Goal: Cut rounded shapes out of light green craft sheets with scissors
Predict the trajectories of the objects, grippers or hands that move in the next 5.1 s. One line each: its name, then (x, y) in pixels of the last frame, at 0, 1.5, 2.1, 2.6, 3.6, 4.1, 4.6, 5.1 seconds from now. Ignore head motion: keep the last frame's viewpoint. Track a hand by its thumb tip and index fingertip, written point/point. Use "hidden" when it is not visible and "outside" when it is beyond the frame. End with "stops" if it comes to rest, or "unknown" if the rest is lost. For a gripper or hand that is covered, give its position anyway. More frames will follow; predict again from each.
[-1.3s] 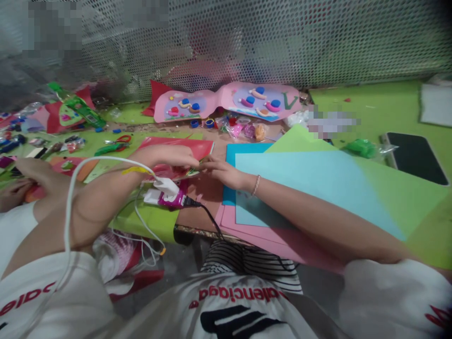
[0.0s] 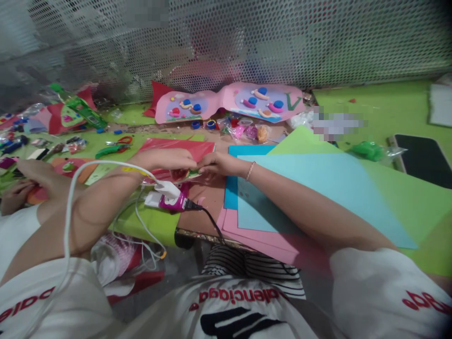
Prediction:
right hand: (198, 172)/(193, 173) (199, 174)/(195, 176) (198, 173)/(196, 175) (196, 175)/(194, 178) (194, 175)/(206, 179) (192, 177)/(198, 180) (190, 177)/(197, 180) (184, 176)/(204, 180)

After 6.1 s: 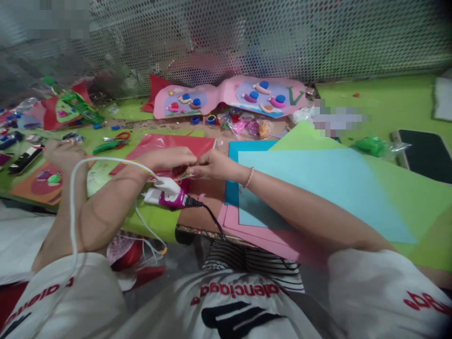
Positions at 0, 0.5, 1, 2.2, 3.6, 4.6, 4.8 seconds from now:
left hand: (192, 164)/(187, 172) (192, 164)/(188, 172) (192, 163)/(188, 171) (192, 164)/(188, 171) (184, 158)/(185, 163) (182, 165)/(187, 167) (182, 165)/(186, 166)
right hand: (185, 172)/(199, 177) (193, 173)/(190, 179) (195, 172)/(192, 177) (195, 173)/(191, 177) (190, 169)/(191, 166) stops

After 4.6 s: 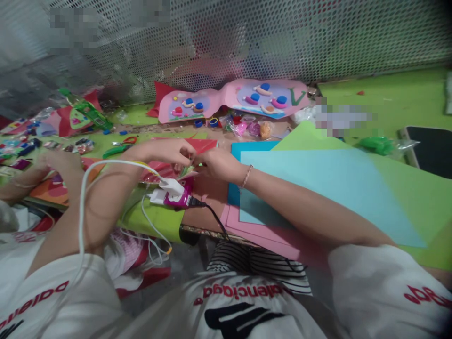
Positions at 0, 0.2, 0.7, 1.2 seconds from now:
right hand: (196, 170)/(193, 168) (195, 168)/(194, 170) (197, 170)/(196, 171) (200, 157)/(203, 157)

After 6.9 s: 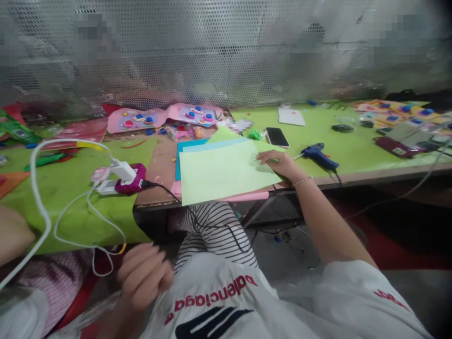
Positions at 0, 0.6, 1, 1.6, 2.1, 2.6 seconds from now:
light green craft sheet: (225, 172) (227, 171) (223, 178) (225, 163) (218, 164) (220, 165)
left hand: (168, 264)/(173, 260) (198, 203)/(195, 189) (181, 205)/(187, 199) (176, 150)/(187, 145) (190, 156)/(186, 147) (192, 159)/(187, 152)
right hand: (263, 160)/(261, 165) (268, 151)/(260, 153) (242, 167)/(236, 157) (230, 135)/(229, 136) (227, 151)/(226, 141) (228, 150)/(227, 145)

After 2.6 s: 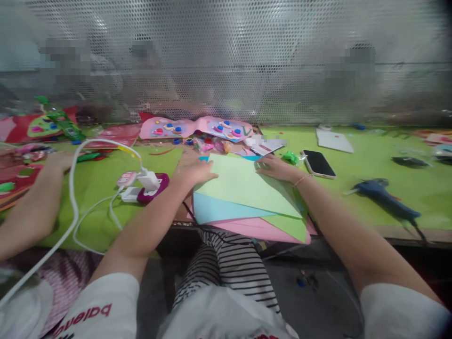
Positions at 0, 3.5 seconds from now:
red-handled scissors: (97, 155) (139, 228)
left hand: (217, 175)/(212, 167) (131, 234)/(133, 240)
right hand: (257, 171)/(255, 163) (240, 168)/(239, 175)

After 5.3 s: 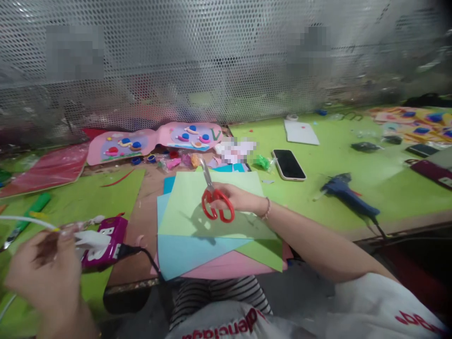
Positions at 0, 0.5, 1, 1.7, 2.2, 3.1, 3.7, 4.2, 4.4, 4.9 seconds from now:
light green craft sheet: (212, 205) (212, 205) (212, 205) (217, 195) (207, 176) (213, 166) (198, 203) (211, 201) (202, 213) (193, 215)
red-handled scissors: (214, 195) (248, 154) (251, 172) (247, 167) (255, 153) (266, 145) (232, 169) (248, 156) (234, 166) (234, 165)
right hand: (209, 208)/(211, 202) (239, 162)/(245, 161) (251, 175)/(252, 166) (254, 175)/(252, 168) (251, 164)/(255, 156) (253, 158)/(260, 151) (222, 185)/(231, 173) (237, 176)/(239, 165) (224, 183)/(232, 172) (226, 180)/(236, 169)

